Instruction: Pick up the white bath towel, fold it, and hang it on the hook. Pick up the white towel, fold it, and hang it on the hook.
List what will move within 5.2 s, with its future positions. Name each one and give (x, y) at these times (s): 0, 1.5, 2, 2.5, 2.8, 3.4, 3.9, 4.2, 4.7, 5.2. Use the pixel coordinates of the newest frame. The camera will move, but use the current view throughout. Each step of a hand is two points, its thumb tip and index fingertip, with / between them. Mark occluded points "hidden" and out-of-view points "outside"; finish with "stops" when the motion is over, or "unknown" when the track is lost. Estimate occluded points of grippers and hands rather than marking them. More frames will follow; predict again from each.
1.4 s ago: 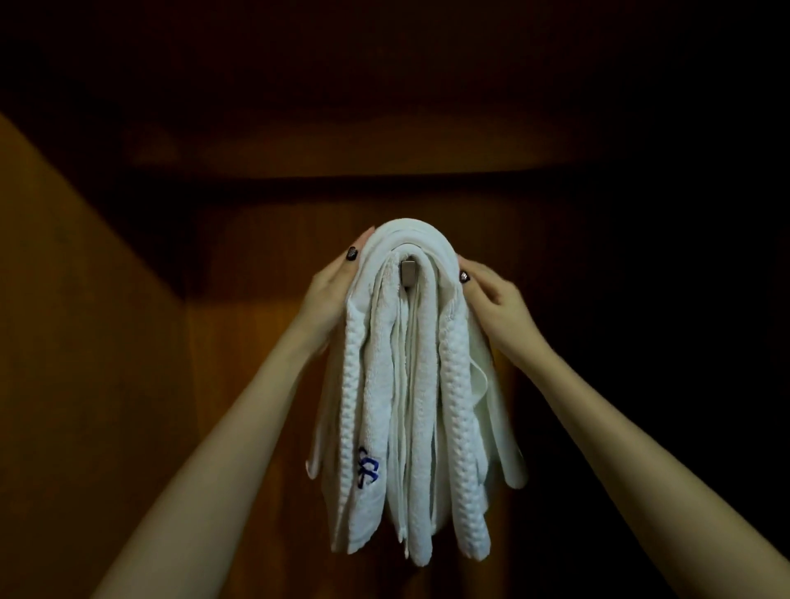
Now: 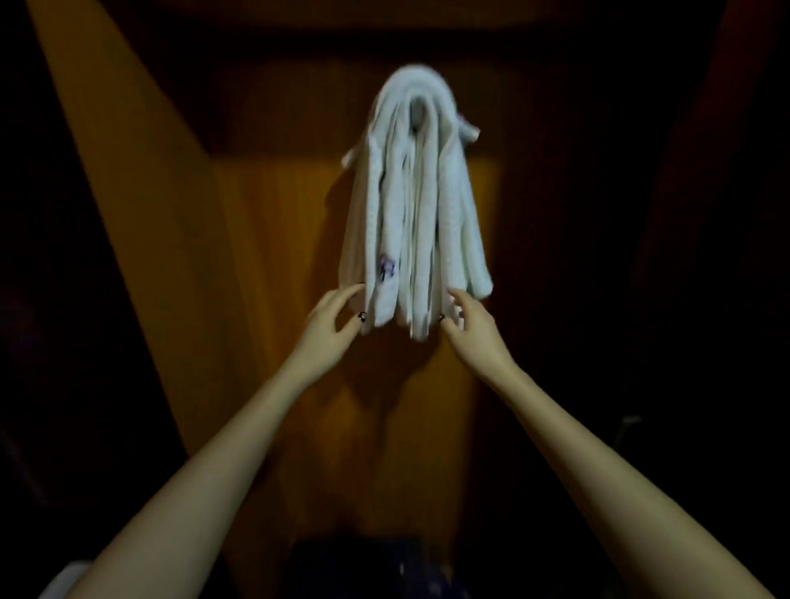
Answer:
white waffle-textured towel with embossed emblem: hidden outside outside outside outside outside (411, 578) (407, 560) (473, 555) (540, 519)
left hand: (362, 310)/(361, 282) outside outside outside outside (267, 489)/(276, 486) (267, 379)/(273, 374) (281, 364)/(290, 358) (437, 392)/(434, 336) (517, 314)/(518, 309)
right hand: (440, 317)/(449, 287) outside outside outside outside (380, 579)/(384, 576) (484, 441)/(462, 414) (526, 412)/(502, 390) (442, 338)/(445, 325) (545, 309)/(551, 270)

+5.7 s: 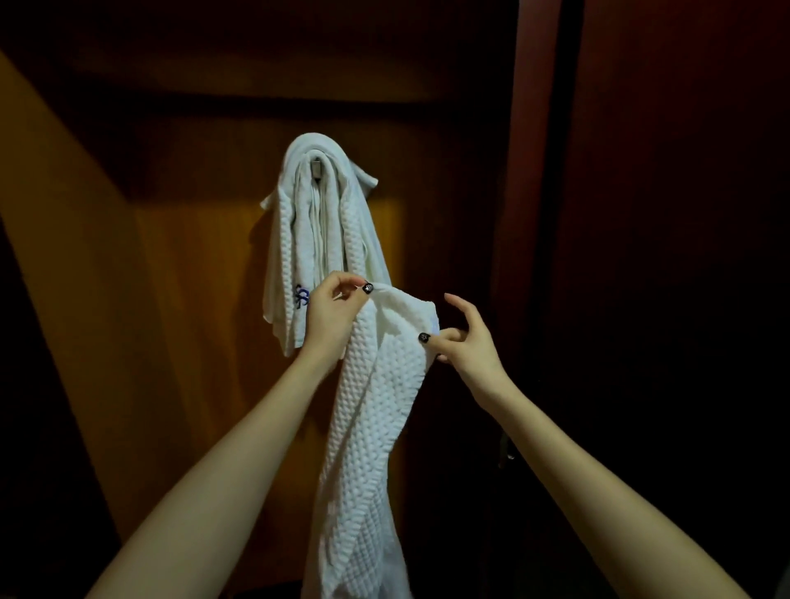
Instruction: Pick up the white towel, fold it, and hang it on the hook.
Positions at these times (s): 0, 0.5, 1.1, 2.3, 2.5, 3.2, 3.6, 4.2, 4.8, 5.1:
white waffle-textured towel with embossed emblem: (368, 451) (371, 462) (355, 453) (274, 450) (298, 444) (353, 459) (382, 455) (346, 480) (364, 473) (380, 471)
left hand: (367, 288)/(367, 286) (344, 314)/(345, 295) (325, 281)/(325, 272) (218, 257)/(220, 246) (220, 268)/(219, 258) (285, 332)/(291, 321) (347, 343)/(351, 324) (332, 369)/(329, 365) (321, 357)/(320, 350) (322, 356)/(320, 350)
right hand: (422, 335)/(443, 297) (361, 312)/(356, 292) (366, 379)/(378, 318) (317, 400)/(313, 346) (363, 395)/(348, 347) (379, 333)/(357, 318) (383, 325)/(367, 308) (394, 335)/(385, 335) (397, 345)/(402, 347) (408, 338)/(411, 342)

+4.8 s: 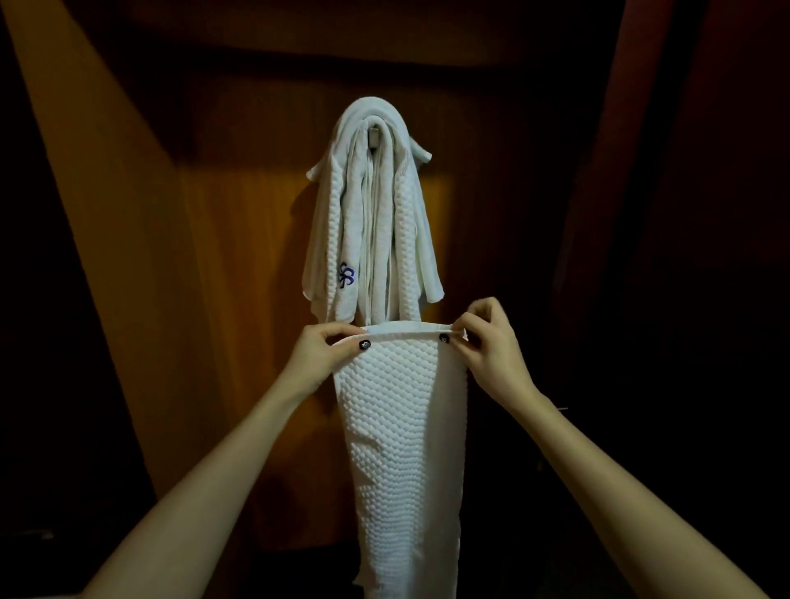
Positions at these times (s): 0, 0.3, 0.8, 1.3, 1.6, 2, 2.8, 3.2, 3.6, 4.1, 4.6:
white waffle-textured towel with embossed emblem: (407, 469) (425, 469) (435, 468) (432, 456) (426, 486) (472, 489) (445, 449) (455, 450) (469, 486) (452, 506) (482, 500)
left hand: (366, 342)/(367, 335) (367, 341)/(366, 334) (379, 331)/(371, 329) (370, 301)/(363, 302) (324, 270)/(326, 267) (445, 372)/(446, 329) (451, 361)/(453, 340) (416, 375)/(417, 375) (403, 353)/(399, 371) (396, 377)/(388, 372) (395, 390)/(383, 383)
right hand: (449, 337)/(454, 339) (462, 330)/(466, 335) (488, 329)/(486, 330) (499, 340)/(519, 349) (496, 353)/(509, 371) (447, 318)/(463, 332) (483, 292)/(498, 310) (491, 285)/(502, 304) (511, 328)/(525, 342) (510, 360)/(537, 369) (504, 349)/(523, 359)

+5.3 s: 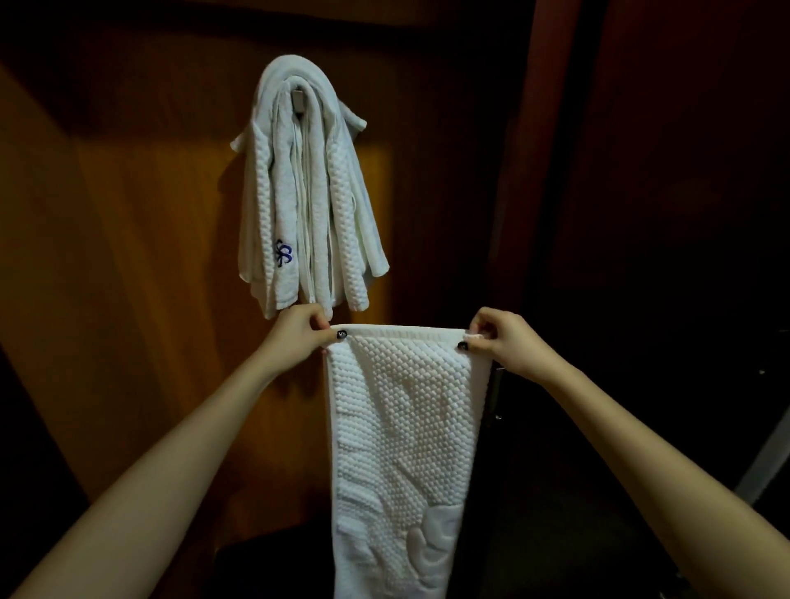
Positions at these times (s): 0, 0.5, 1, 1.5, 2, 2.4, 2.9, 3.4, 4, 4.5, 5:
white waffle-textured towel with embossed emblem: (401, 469) (378, 448) (395, 453) (394, 465) (368, 456) (345, 454) (358, 458) (365, 440) (342, 441) (395, 420) (396, 385)
left hand: (338, 334)/(322, 335) (312, 297)/(306, 296) (319, 318)/(326, 309) (329, 335)/(347, 329) (353, 313)/(359, 296) (347, 299)/(347, 290) (332, 294)/(337, 284) (359, 316)/(351, 273) (320, 274)/(317, 224) (368, 325)/(368, 265) (395, 265)/(397, 223)
right hand: (458, 339)/(471, 339) (453, 313)/(460, 315) (458, 301)/(465, 302) (449, 319)/(430, 317) (383, 320)/(382, 317) (349, 310)/(354, 306) (336, 298)/(347, 299) (352, 290)/(363, 292) (382, 276)/(378, 266) (392, 216)/(431, 144) (427, 297)/(462, 241)

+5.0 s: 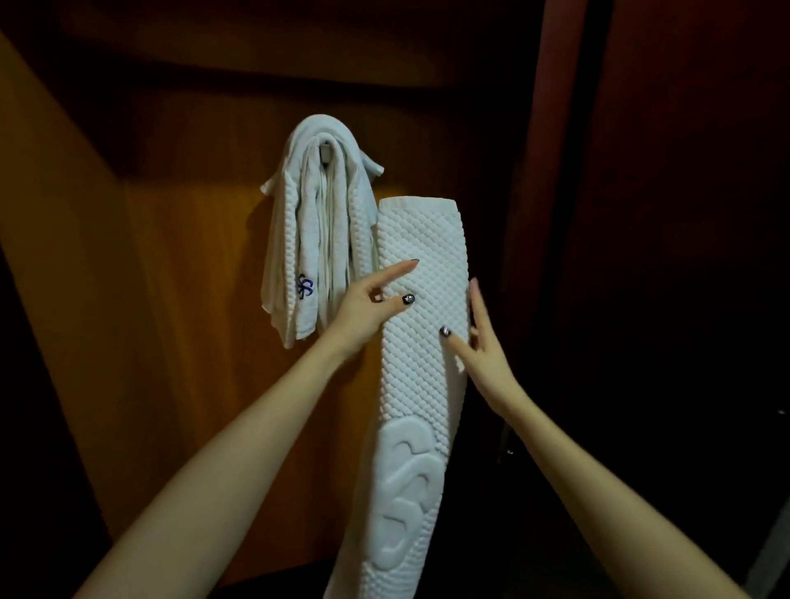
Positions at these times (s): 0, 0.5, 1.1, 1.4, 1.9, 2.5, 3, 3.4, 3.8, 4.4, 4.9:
white waffle-textured towel with embossed emblem: (410, 414) (405, 379) (443, 382) (422, 368) (407, 325) (374, 241) (361, 129) (329, 117) (334, 123) (344, 121) (328, 117)
left hand: (410, 300)/(412, 261) (369, 231)/(376, 210) (422, 276)/(415, 226) (408, 245)/(400, 189) (313, 194)/(273, 130) (241, 164)/(187, 115) (227, 97)/(185, 66) (210, 125)/(190, 111) (241, 187)/(245, 190) (285, 144)/(280, 122) (281, 188)/(269, 154)
right hand: (440, 330)/(472, 278) (421, 339)/(415, 308) (451, 323)/(465, 265) (434, 368)/(461, 295) (433, 305)/(459, 223) (430, 236)/(400, 200) (388, 97)/(365, 90) (348, 105)/(330, 96) (372, 136)/(376, 117) (393, 159)/(400, 145) (372, 156)/(376, 125)

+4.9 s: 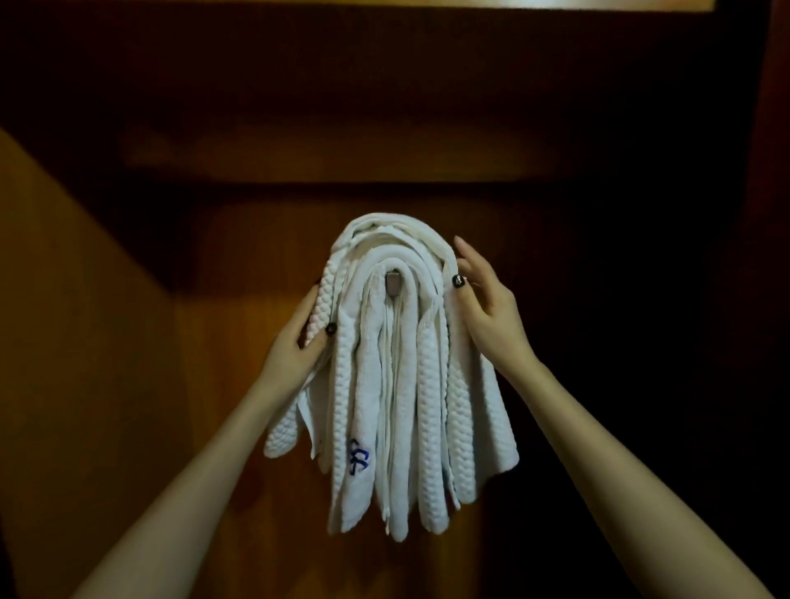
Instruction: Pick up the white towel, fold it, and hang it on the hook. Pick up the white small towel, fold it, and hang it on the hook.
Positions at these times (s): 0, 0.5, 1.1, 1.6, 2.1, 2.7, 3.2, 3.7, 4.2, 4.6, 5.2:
white waffle-textured towel with embossed emblem: (397, 231) (380, 231) (390, 231) stops
left hand: (334, 321)/(322, 277) (252, 398)/(267, 351) (328, 388)/(327, 350) (344, 393)/(337, 358) outside outside outside outside outside outside outside
right hand: (455, 278)/(462, 238) (456, 373)/(465, 328) (492, 357)/(489, 326) (436, 394)/(438, 362) outside outside unknown

